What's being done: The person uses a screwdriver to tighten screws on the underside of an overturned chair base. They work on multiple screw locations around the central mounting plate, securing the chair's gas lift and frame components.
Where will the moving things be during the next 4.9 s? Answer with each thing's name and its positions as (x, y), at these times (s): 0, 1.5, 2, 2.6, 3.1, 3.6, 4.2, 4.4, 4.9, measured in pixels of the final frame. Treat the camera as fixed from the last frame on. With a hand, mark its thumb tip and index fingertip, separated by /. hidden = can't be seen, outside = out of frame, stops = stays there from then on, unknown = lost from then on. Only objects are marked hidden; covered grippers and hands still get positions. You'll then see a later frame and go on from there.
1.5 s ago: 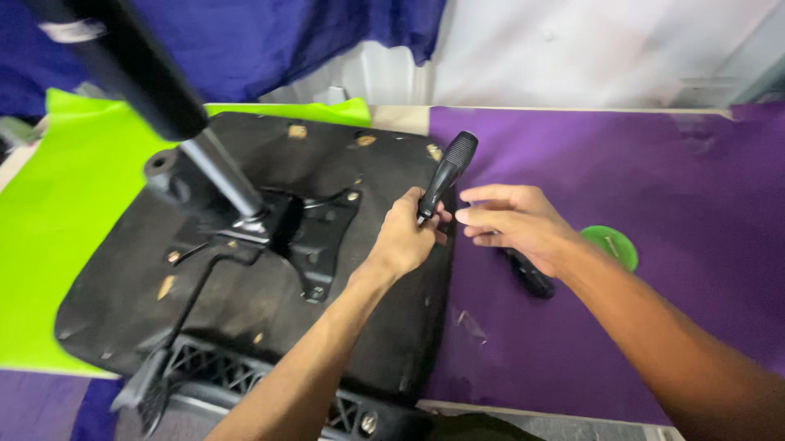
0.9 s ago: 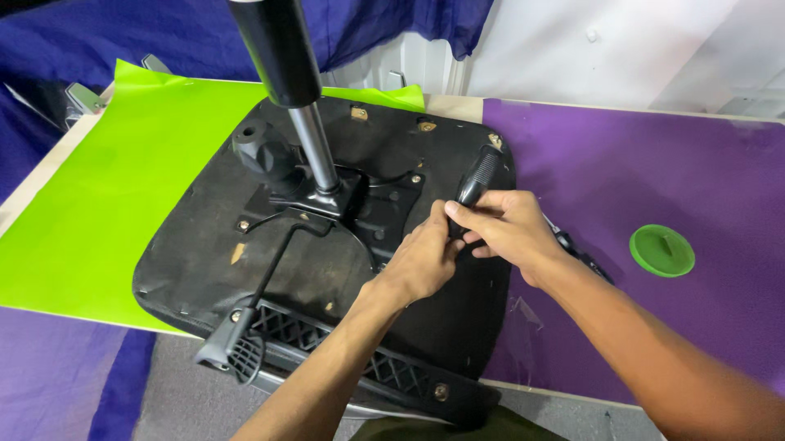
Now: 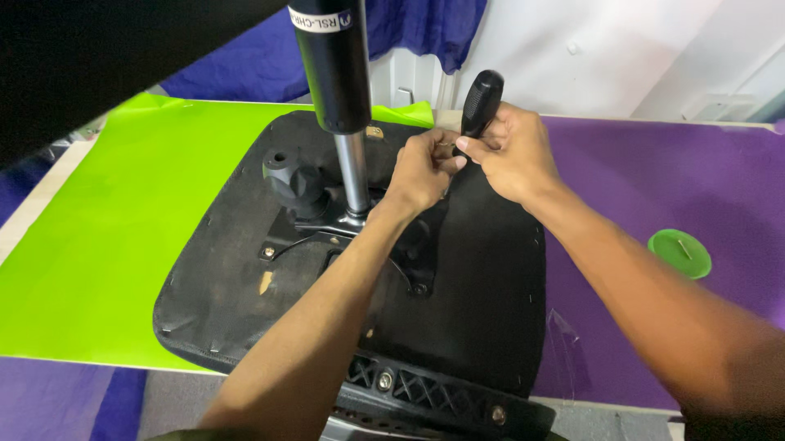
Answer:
black-handled screwdriver: (473, 123) (471, 117) (464, 123) (481, 119) (457, 118) (472, 120) (465, 112) (476, 114) (459, 106)
left hand: (460, 162)/(459, 143) (433, 176)/(430, 155) (465, 167)/(454, 162) (481, 159)/(466, 157) (460, 159)/(452, 155) (465, 153)/(457, 153) (463, 152)/(455, 158) (468, 149)/(457, 156) (465, 145)/(459, 151)
right hand: (463, 144)/(463, 123) (467, 137)/(466, 109) (448, 140)/(457, 123) (460, 135)/(457, 108) (437, 132)/(444, 108) (446, 127)/(459, 110) (445, 129)/(447, 98) (448, 125)/(476, 113) (439, 113)/(446, 101)

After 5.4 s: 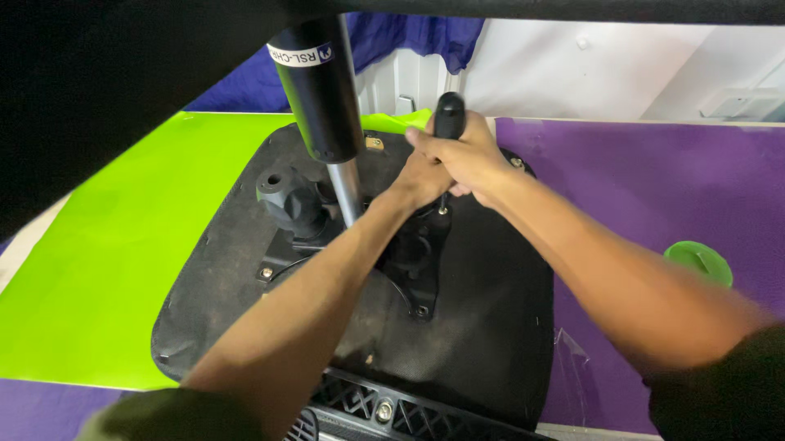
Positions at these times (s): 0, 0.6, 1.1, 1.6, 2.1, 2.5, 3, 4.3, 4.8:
black-handled screwdriver: (448, 129) (461, 138) (448, 125) (440, 133) (432, 128) (441, 131) (439, 126) (441, 138) (438, 132)
left hand: (466, 157)/(466, 155) (478, 178)/(452, 165) (460, 165)/(458, 172) (467, 162)/(448, 152) (455, 162)/(455, 151) (466, 175)/(457, 179) (462, 161)/(461, 168) (466, 168)/(446, 151) (454, 166)/(449, 145)
right hand: (415, 137)/(434, 145) (428, 134)/(450, 142) (417, 136)/(408, 144) (405, 136)/(410, 140) (401, 149)/(414, 149) (404, 132)/(415, 133) (407, 143)/(416, 128) (403, 135)/(419, 136) (409, 157)/(423, 151)

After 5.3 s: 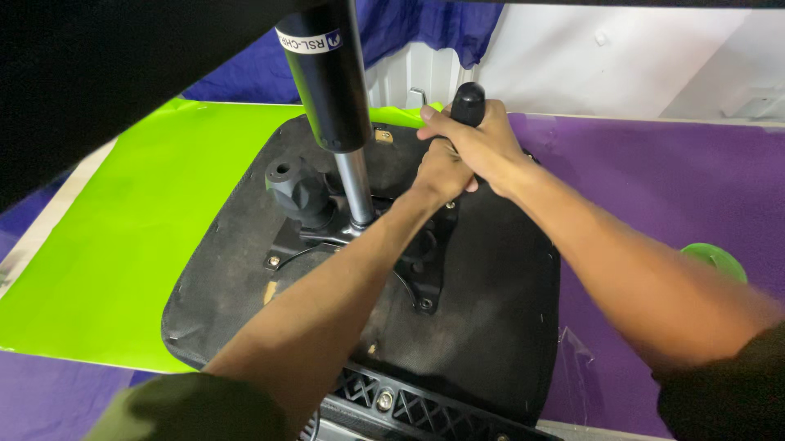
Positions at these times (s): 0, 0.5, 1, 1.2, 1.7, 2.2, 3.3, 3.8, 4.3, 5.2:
left hand: (481, 155)/(475, 167) (478, 154)/(459, 144) (474, 159)/(479, 163) (471, 156)/(473, 146) (475, 156)/(472, 163) (474, 145)/(450, 138) (474, 150)/(468, 160) (476, 144)/(444, 132) (480, 159)/(479, 166) (477, 145)/(474, 147)
right hand: (429, 116)/(432, 133) (418, 119)/(437, 105) (415, 128)/(443, 142) (413, 140)/(437, 138) (417, 109)/(435, 131) (416, 116)/(443, 105) (419, 110)/(434, 129) (420, 108)/(444, 103) (424, 124)/(450, 145) (419, 143)/(441, 132)

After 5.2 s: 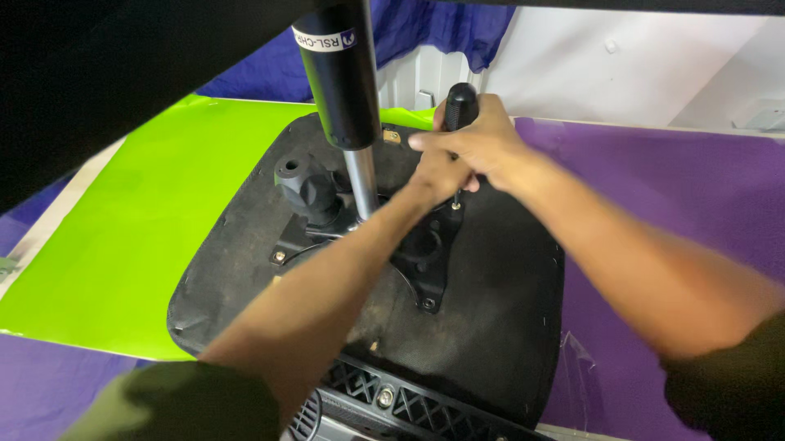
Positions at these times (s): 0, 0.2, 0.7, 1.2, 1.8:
left hand: (481, 147)/(478, 149) (477, 162)/(461, 161) (483, 155)/(483, 164) (486, 157)/(485, 161) (476, 151)/(453, 147)
right hand: (424, 145)/(445, 134) (430, 125)/(451, 122) (421, 144)/(446, 135) (422, 133)/(456, 132) (421, 132)/(443, 120)

